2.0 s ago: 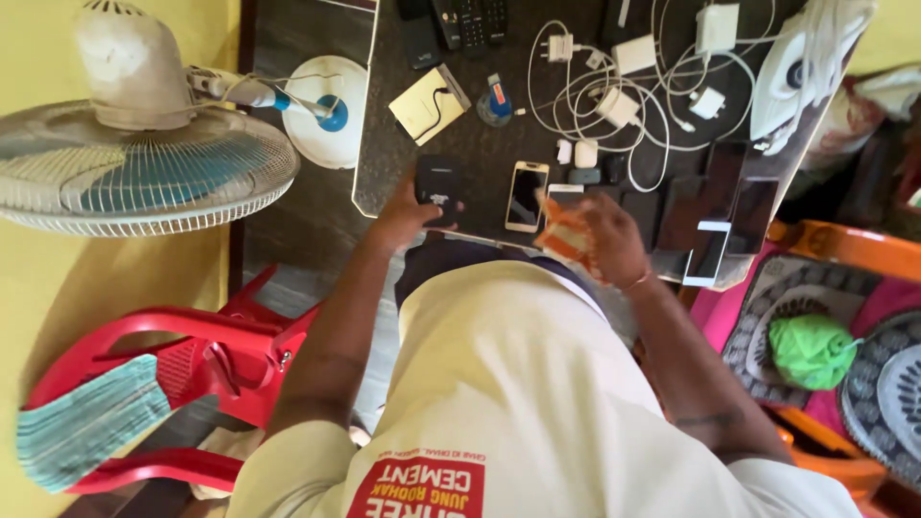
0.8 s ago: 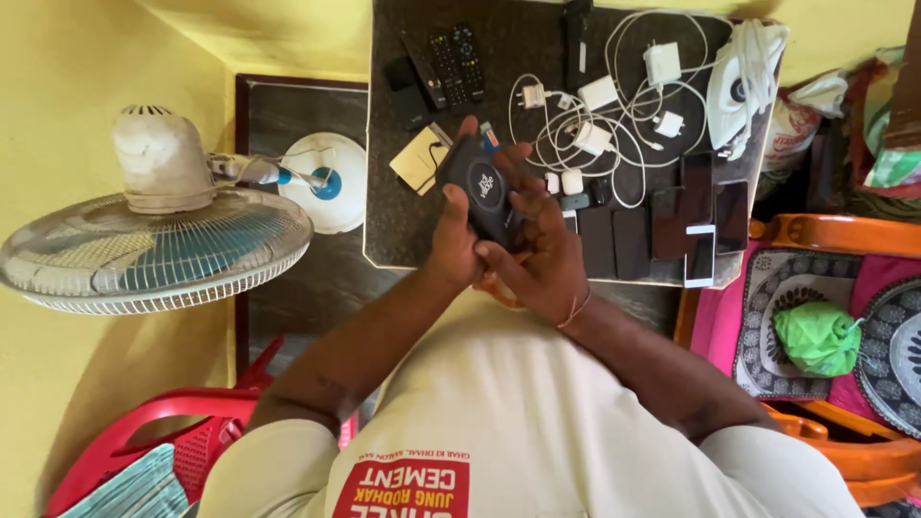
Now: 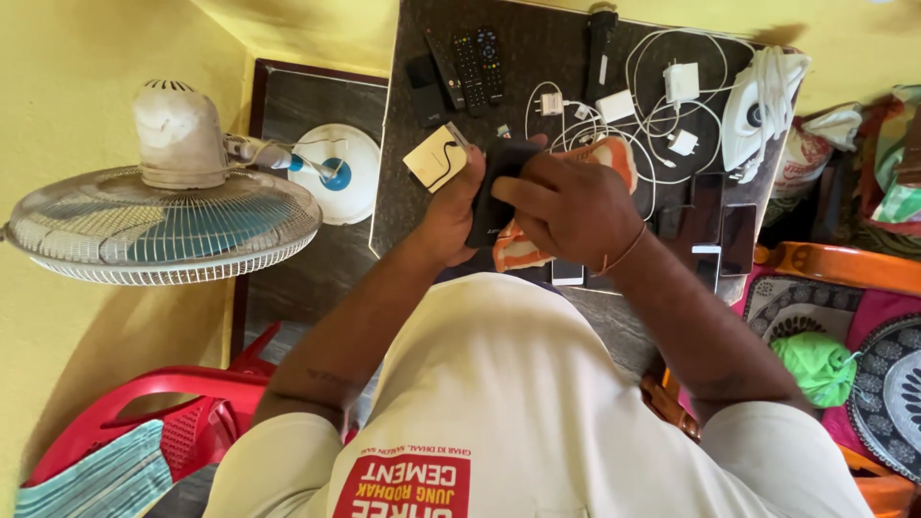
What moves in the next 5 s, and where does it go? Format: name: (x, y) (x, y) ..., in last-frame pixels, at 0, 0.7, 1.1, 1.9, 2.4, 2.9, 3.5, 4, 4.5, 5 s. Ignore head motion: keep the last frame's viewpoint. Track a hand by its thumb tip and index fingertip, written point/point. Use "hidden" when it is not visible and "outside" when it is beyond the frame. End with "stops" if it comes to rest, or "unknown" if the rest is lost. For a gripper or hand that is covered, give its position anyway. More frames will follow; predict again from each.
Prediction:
black power bank: (499, 191) (522, 212) (516, 200) (476, 182) (411, 147) (443, 102) (460, 107) (465, 122) (441, 119) (384, 130)
orange and white striped cloth: (576, 187) (615, 168) (544, 256) (545, 244) (480, 218) stops
spray bottle with blue head: (502, 132) (502, 132) (502, 132) (502, 132) (502, 132) (510, 128) (578, 176) (559, 181) (566, 164) (505, 141)
left hand: (467, 149)/(540, 146) (512, 173)/(549, 198) (485, 164)/(540, 153) (432, 153)/(492, 128) (371, 126)/(420, 99) (477, 131)/(419, 34) (414, 91)/(452, 43) (397, 89)/(462, 49) (366, 94)/(430, 56) (321, 116)/(372, 78)
right hand: (518, 205)/(502, 188) (527, 233)/(540, 217) (546, 218)/(559, 198) (573, 190)/(578, 177) (505, 188)/(524, 161) (508, 133)/(509, 120) (561, 194)/(552, 167) (537, 190)/(543, 170) (542, 159)/(552, 144) (491, 139)/(505, 120)

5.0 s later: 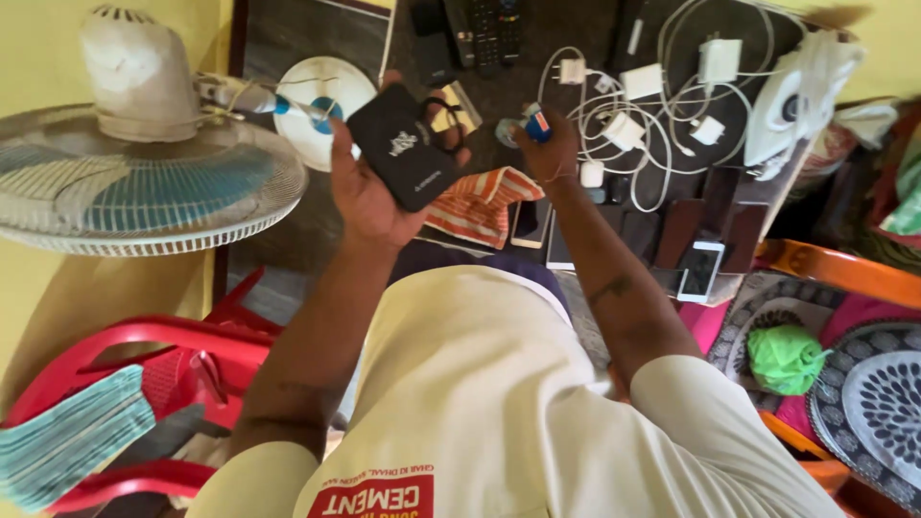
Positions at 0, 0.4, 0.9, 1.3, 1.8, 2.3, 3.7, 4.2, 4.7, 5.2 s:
black power bank: (404, 147) (408, 117) (415, 121) (441, 122) (450, 111) (445, 141) hidden (507, 173) (499, 151) (515, 197)
orange and white striped cloth: (478, 206) (478, 206) (492, 198) (562, 157) (467, 170) (499, 250) (506, 183) (540, 169) (511, 245) (614, 255)
left hand: (328, 127)/(394, 79) (333, 91)/(404, 54) (334, 85)/(417, 43) (369, 102)/(432, 43) (419, 137)/(501, 82) (354, 108)/(446, 34) (467, 143)/(535, 89) (470, 160)/(523, 95) (405, 136)/(490, 58) (512, 181)/(533, 103)
right hand: (514, 131)/(533, 111) (510, 157)/(528, 150) (468, 205)/(465, 187) (550, 213)/(556, 188) (489, 273)/(462, 213) (511, 281)/(508, 238) (502, 251)/(530, 179) (534, 211)/(549, 134) (522, 255)/(528, 209) (577, 254)/(589, 207)

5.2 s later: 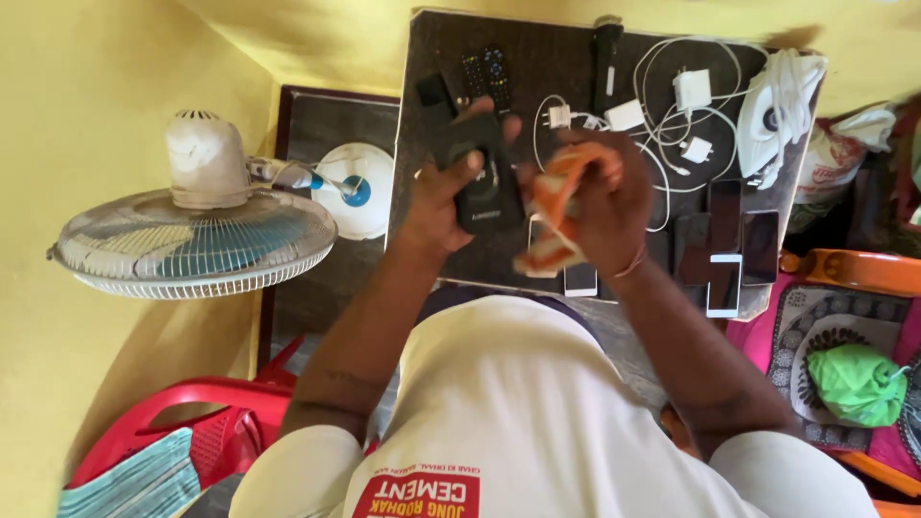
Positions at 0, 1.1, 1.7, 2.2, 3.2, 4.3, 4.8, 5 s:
black power bank: (479, 174) (486, 159) (488, 181) (499, 159) (504, 158) (501, 180) (516, 189) (516, 190)
orange and white striped cloth: (561, 201) (524, 189) (562, 230) (600, 201) (608, 193) (530, 187) (709, 147) (534, 172)
left hand: (470, 156)/(482, 101) (469, 123)/(467, 99) (452, 169)/(448, 115) (462, 137)/(484, 124) (468, 139)/(483, 128) (489, 181)/(506, 107) (533, 222)/(530, 131) (547, 246)/(551, 163)
right hand: (533, 208)/(532, 165) (531, 190)/(532, 171) (563, 214)/(573, 183) (599, 174)/(609, 129) (611, 157)/(615, 130) (553, 189)/(564, 154) (689, 142)/(682, 119) (537, 230)/(525, 199)

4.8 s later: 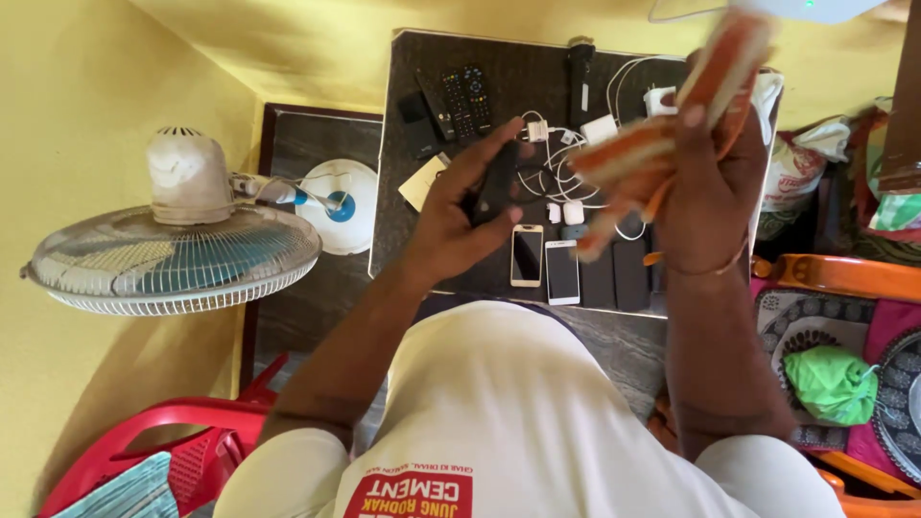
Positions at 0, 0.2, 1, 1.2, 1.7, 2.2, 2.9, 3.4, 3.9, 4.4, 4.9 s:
black power bank: (497, 184) (497, 186) (498, 193) (521, 183) (526, 174) (514, 167) (508, 140) (492, 135) (522, 116) (540, 141) (545, 123)
orange and white striped cloth: (676, 137) (513, 165) (637, 163) (572, 201) (599, 131) (545, 199) (529, 183) (597, 227) (537, 178) (597, 181) (574, 197)
left hand: (515, 216)/(507, 128) (529, 239)/(529, 157) (507, 174)/(490, 109) (532, 184)/(494, 103) (522, 192)/(507, 125) (501, 170)/(485, 112) (493, 152)/(469, 94) (471, 142)/(439, 82) (498, 137)/(471, 80) (528, 179)/(493, 82) (531, 161)/(492, 74)
right hand: (657, 133)/(650, 112) (517, 220)/(505, 190) (690, 178)/(647, 124) (578, 219)/(535, 180) (554, 210)/(557, 164) (540, 237)/(538, 199) (538, 245)/(524, 208) (657, 228)/(647, 236) (560, 173)/(557, 153) (612, 177)/(641, 128) (581, 203)/(575, 174)

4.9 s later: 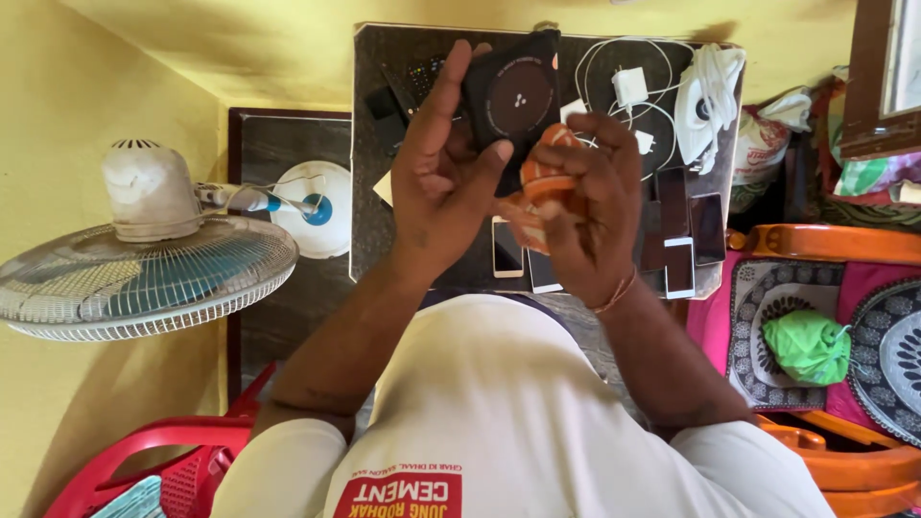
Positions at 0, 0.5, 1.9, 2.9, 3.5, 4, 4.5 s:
black power bank: (514, 109) (510, 116) (506, 146) (508, 158) (495, 117) (503, 99) (483, 117)
orange and white striped cloth: (547, 184) (549, 169) (588, 153) (571, 172) (583, 115) (571, 118) (516, 184)
left hand: (502, 149)/(456, 61) (500, 155)/(455, 70) (492, 175)/(459, 81) (498, 180)/(475, 84) (522, 177)/(479, 56) (487, 139)/(455, 34) (463, 154)/(444, 50)
right hand: (554, 189)/(547, 160) (531, 175)/(551, 157) (562, 127)/(596, 100) (547, 143)/(572, 124) (518, 158)/(522, 135) (546, 192)/(556, 183) (502, 195)/(527, 139)

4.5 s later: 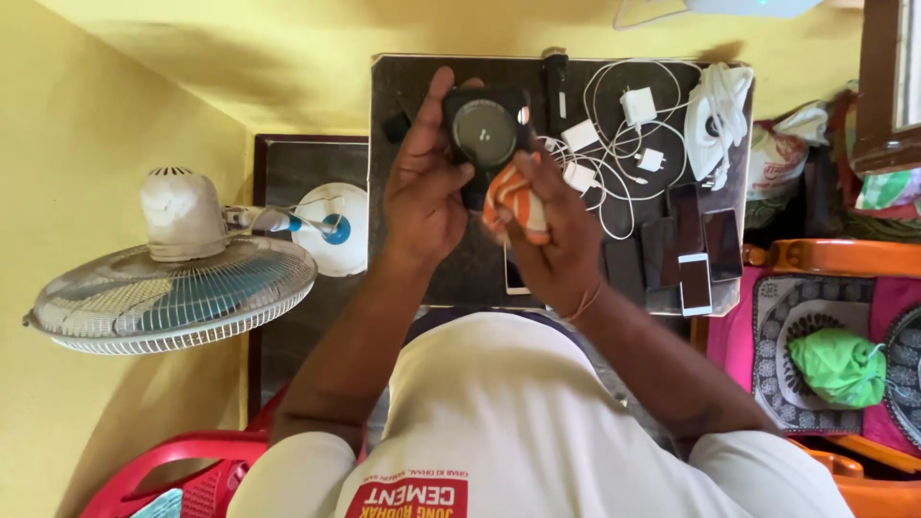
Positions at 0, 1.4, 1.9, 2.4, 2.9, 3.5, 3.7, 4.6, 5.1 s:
black power bank: (486, 141) (430, 181) (449, 192) (457, 201) (462, 202) (461, 190) (453, 182) (470, 203) (509, 182)
orange and white striped cloth: (518, 204) (487, 269) (486, 201) (500, 228) (551, 263) (476, 177) (491, 238) (468, 144) (537, 173)
left hand: (467, 176)/(448, 80) (393, 166)/(420, 107) (379, 182)/(444, 130) (434, 197)/(460, 131) (438, 196)/(465, 125) (421, 168)/(458, 119) (407, 167)/(441, 115) (462, 152)/(469, 115) (490, 171)/(504, 164)
right hand: (505, 215)/(527, 161) (485, 278)/(473, 260) (483, 216)/(488, 167) (498, 246)/(484, 197) (562, 207)/(557, 181) (503, 220)/(490, 171) (515, 242)/(495, 211) (493, 185)/(473, 143) (541, 165)/(542, 139)

